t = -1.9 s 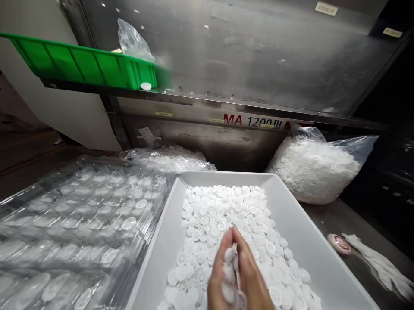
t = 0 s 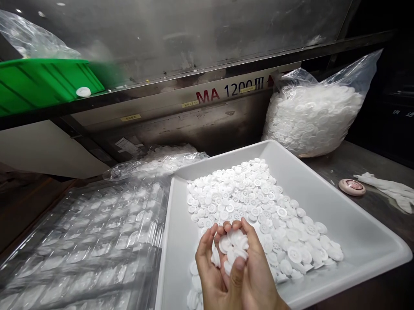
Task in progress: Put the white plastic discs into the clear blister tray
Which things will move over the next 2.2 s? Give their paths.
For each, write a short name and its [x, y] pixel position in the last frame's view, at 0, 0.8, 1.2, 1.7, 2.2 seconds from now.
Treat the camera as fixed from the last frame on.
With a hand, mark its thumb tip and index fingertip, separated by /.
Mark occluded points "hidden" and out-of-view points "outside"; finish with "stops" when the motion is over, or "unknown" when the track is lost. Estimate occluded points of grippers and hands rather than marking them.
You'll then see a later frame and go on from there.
handful of white plastic discs: [232, 247] [228, 271] [222, 276] [216, 280] [223, 285]
left hand: [231, 249]/[212, 232] [219, 253]/[217, 242] [219, 259]/[212, 242] [208, 262]/[209, 239] [213, 265]/[219, 237]
right hand: [245, 218]/[237, 233] [242, 223]/[240, 246] [253, 221]/[248, 238] [233, 276]/[222, 260] [237, 251]/[238, 251]

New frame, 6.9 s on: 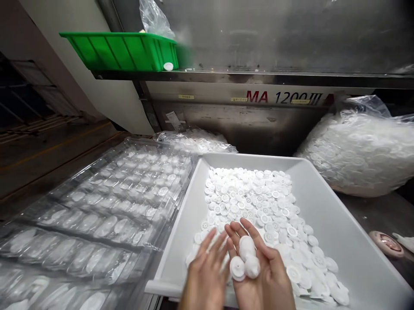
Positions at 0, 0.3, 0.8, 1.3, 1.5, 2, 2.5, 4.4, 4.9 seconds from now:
handful of white plastic discs: [245, 260] [240, 261] [231, 250] [238, 252] [236, 252] [236, 256] [235, 253] hidden hidden
right hand: [259, 237]/[241, 223] [245, 242]/[241, 220] [236, 268]/[233, 268] [251, 247]/[249, 237] [239, 261]/[234, 254] [257, 239]/[253, 227] [267, 248]/[267, 226] unknown

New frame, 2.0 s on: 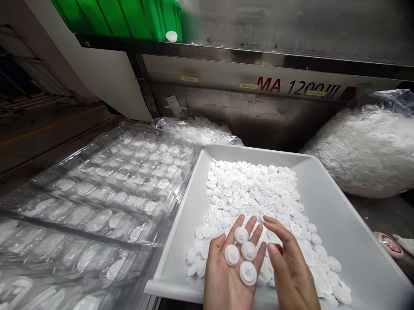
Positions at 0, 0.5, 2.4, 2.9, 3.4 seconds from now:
handful of white plastic discs: hidden hidden hidden [291, 269] [276, 239]
left hand: [228, 231]/[240, 217] [221, 232]/[239, 217] outside unknown
right hand: [270, 242]/[264, 228] [279, 250]/[278, 226] unknown

